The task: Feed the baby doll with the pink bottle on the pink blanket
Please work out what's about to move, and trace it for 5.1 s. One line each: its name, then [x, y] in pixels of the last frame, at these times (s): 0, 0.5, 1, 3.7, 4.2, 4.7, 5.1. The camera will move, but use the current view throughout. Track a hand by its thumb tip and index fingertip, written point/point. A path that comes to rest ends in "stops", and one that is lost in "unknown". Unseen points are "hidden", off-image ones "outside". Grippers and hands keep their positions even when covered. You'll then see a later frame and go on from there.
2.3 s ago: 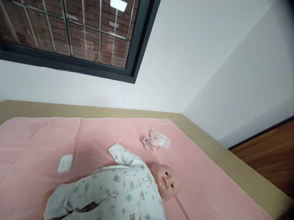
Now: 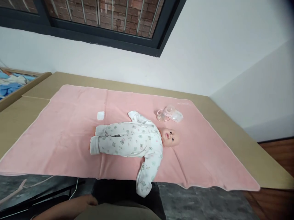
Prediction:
left hand: [102, 205]/[95, 214] [124, 207]/[126, 198] [156, 144]/[154, 140] unknown

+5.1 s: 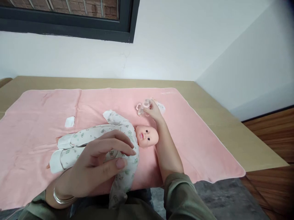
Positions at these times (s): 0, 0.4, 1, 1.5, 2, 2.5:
clear plastic bottle cap: [147, 103] [148, 103] [147, 104] [138, 102] [112, 113] [61, 131]
left hand: [125, 162]/[136, 158] [119, 167]/[129, 168] [102, 186]/[115, 189] [82, 188]/[93, 192] [4, 211]/[19, 219] outside
right hand: [142, 108]/[145, 102] [143, 107]/[146, 102] [143, 107]/[148, 101] [141, 107]/[144, 97] [124, 114]/[125, 111] [149, 100]/[148, 96]

